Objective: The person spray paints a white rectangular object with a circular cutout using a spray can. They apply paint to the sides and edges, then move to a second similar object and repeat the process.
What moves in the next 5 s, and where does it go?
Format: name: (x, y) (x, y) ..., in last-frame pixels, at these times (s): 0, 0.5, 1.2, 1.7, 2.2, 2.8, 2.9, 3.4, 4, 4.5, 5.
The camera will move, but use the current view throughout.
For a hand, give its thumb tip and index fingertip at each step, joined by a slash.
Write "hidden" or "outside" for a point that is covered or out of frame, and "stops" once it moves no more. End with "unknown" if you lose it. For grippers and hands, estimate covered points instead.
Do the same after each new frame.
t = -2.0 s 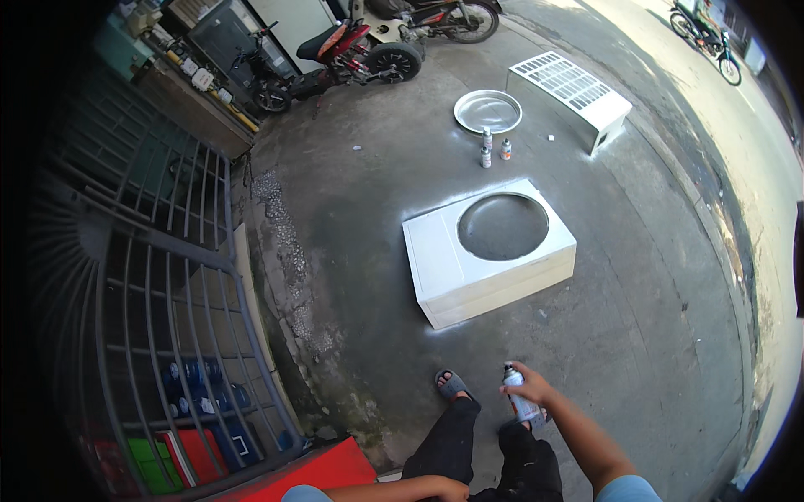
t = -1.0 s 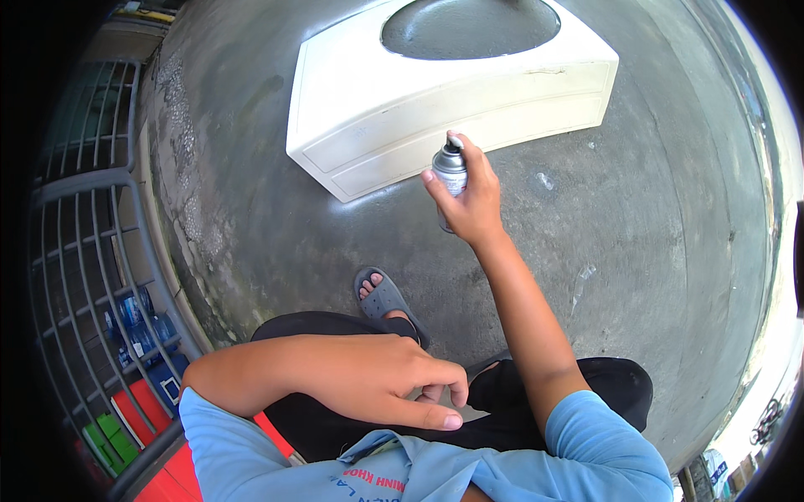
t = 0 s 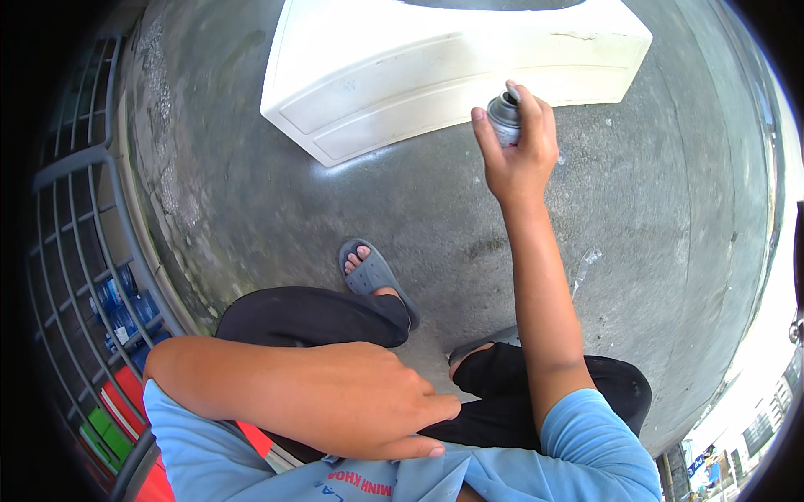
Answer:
white spray paint can: (505, 125) (456, 130) (540, 117) (626, 121) (600, 117) (681, 125) (679, 128) (638, 114) (668, 144) (653, 154) (628, 167)
left hand: (437, 452)/(431, 414) (433, 477)/(418, 436) (433, 458)/(432, 419) (425, 459)/(426, 415) (434, 442)/(432, 400) (429, 447)/(429, 404) (430, 446)/(429, 405) (430, 452)/(422, 415) (429, 456)/(426, 417) (433, 452)/(426, 413) (427, 450)/(423, 411)
right hand: (475, 111)/(508, 81) (427, 126)/(451, 91) (512, 97)/(548, 69) (616, 89)/(645, 82) (580, 92)/(612, 72) (674, 90)/(700, 86) (674, 93)/(699, 91) (618, 89)/(648, 70) (664, 113)/(689, 111) (650, 126)/(672, 123) (623, 144)/(646, 138)

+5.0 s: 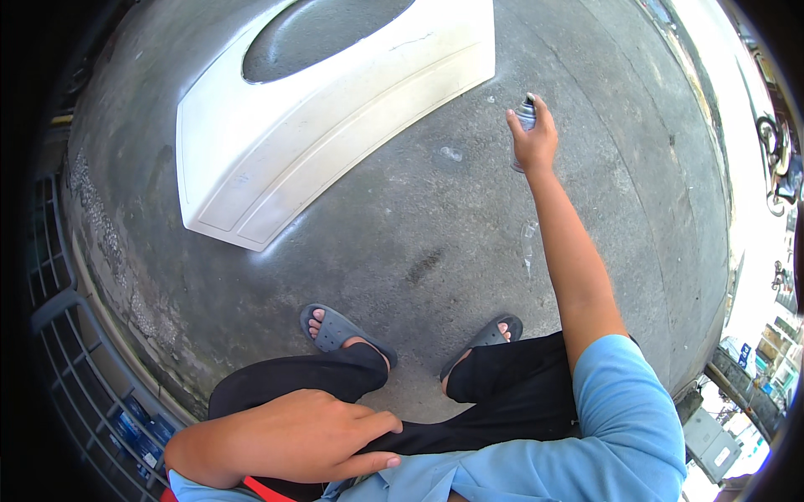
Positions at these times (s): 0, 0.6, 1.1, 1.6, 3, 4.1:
white spray paint can: (524, 131) (473, 151) (400, 193) (321, 254) (464, 163) (361, 225)
left hand: (398, 468)/(390, 435) (403, 469)/(389, 438) (401, 467)/(386, 438) (410, 470)/(380, 445) (414, 491)/(397, 461) (419, 487)/(389, 457)
right hand: (509, 112)/(530, 95) (453, 146)/(467, 121) (383, 197)/(384, 170) (309, 261)/(305, 234) (446, 143)/(472, 124) (341, 228)/(349, 197)

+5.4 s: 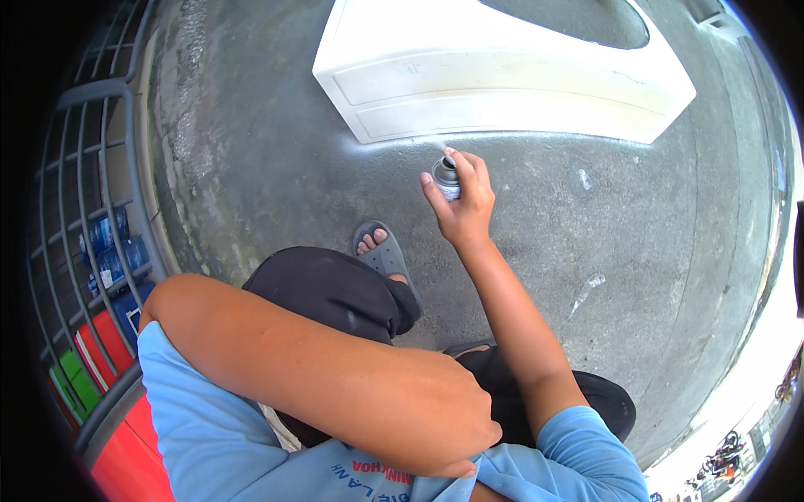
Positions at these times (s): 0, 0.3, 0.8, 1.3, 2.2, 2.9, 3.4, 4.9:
white spray paint can: (448, 179) (484, 163) (419, 179) (489, 165) (491, 189) (477, 175) (492, 188) (530, 146)
left hand: (467, 472)/(448, 434) (466, 471)/(447, 431) (464, 476)/(438, 438) (456, 483)/(437, 442) (457, 476)/(443, 435) (448, 487)/(436, 448) (454, 478)/(445, 438) (460, 474)/(450, 440)
right hand: (425, 176)/(448, 149) (452, 156)/(482, 130) (396, 183)/(407, 150) (458, 157)/(490, 131) (467, 183)/(492, 157) (448, 170)/(468, 139) (472, 184)/(490, 158) (502, 135)/(532, 108)

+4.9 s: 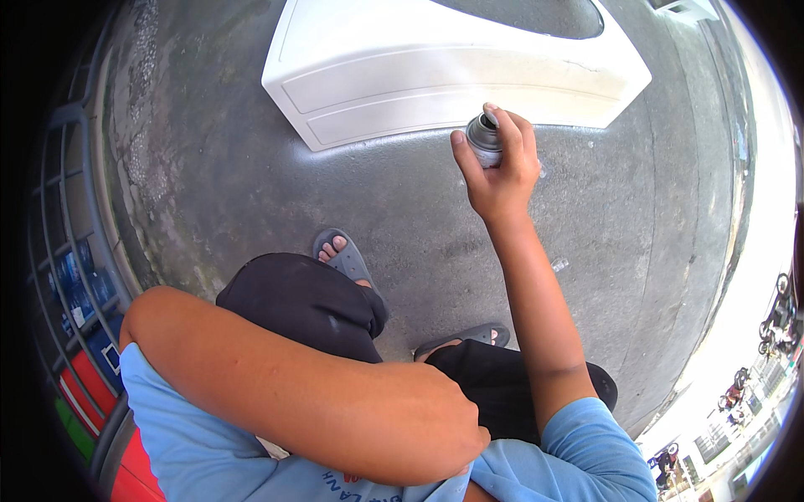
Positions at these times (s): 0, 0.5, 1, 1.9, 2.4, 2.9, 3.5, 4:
white spray paint can: (486, 142) (487, 186) (512, 145) (519, 156) (508, 183) (533, 163) (526, 185) (565, 181)
left hand: (456, 473)/(439, 440) (451, 475)/(432, 440) (459, 473)/(438, 434) (463, 466)/(437, 428) (459, 470)/(436, 432) (457, 470)/(435, 432) (456, 471)/(431, 434) (447, 476)/(421, 440)
right hand: (457, 134)/(487, 104) (466, 180)/(487, 154) (485, 137)/(514, 110) (488, 147)/(517, 118) (488, 177)/(511, 154) (503, 152)/(540, 128) (504, 173)/(531, 151) (554, 156)/(582, 144)

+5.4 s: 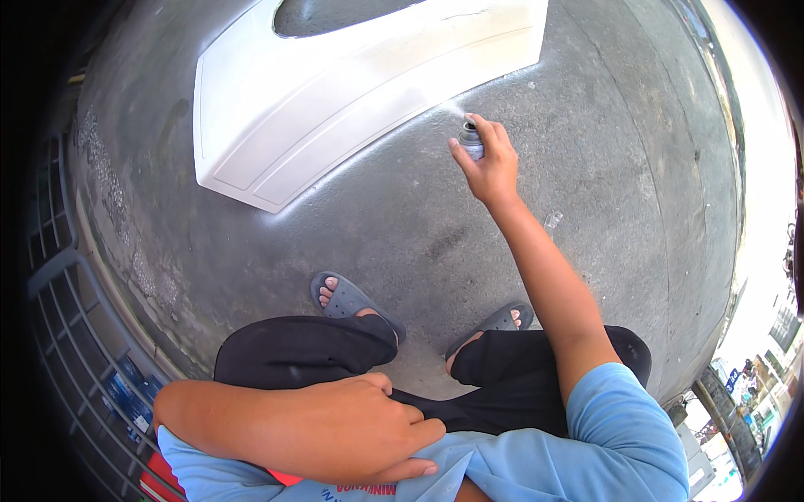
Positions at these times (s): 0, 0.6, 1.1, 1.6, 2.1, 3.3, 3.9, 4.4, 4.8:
white spray paint can: (472, 146) (501, 142) (539, 132) (508, 129) (553, 124) (536, 126) (568, 121) (560, 114) (549, 116)
left hand: (431, 473)/(405, 439) (424, 474)/(403, 441) (429, 477)/(417, 442) (425, 477)/(411, 444) (425, 482)/(413, 449) (419, 466)/(404, 438) (414, 467)/(401, 437) stops
right hand: (452, 144)/(467, 117) (484, 125)/(504, 103) (524, 109)/(548, 94) (492, 110)/(514, 90) (536, 100)/(563, 86) (522, 106)/(546, 90) (563, 94)/(588, 90) (559, 84)/(582, 81) (540, 92)/(566, 83)

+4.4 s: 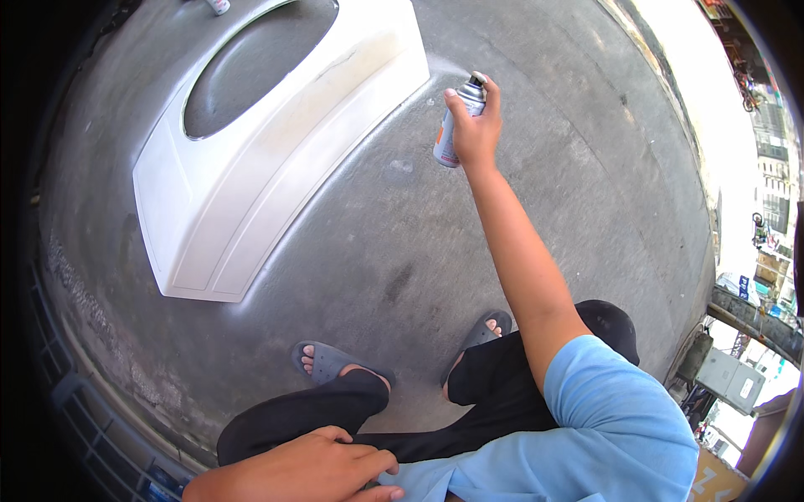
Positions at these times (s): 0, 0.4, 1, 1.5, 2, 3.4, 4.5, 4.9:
white spray paint can: (460, 122) (452, 128) (354, 206) (441, 112) (449, 105) (333, 193) (364, 166) (396, 139)
right hand: (448, 93)/(472, 80) (433, 108)/(458, 88) (335, 204)/(340, 170) (420, 94)/(442, 71) (425, 86)/(450, 64) (310, 199)/(319, 163) (341, 167)/(354, 135) (370, 135)/(389, 105)

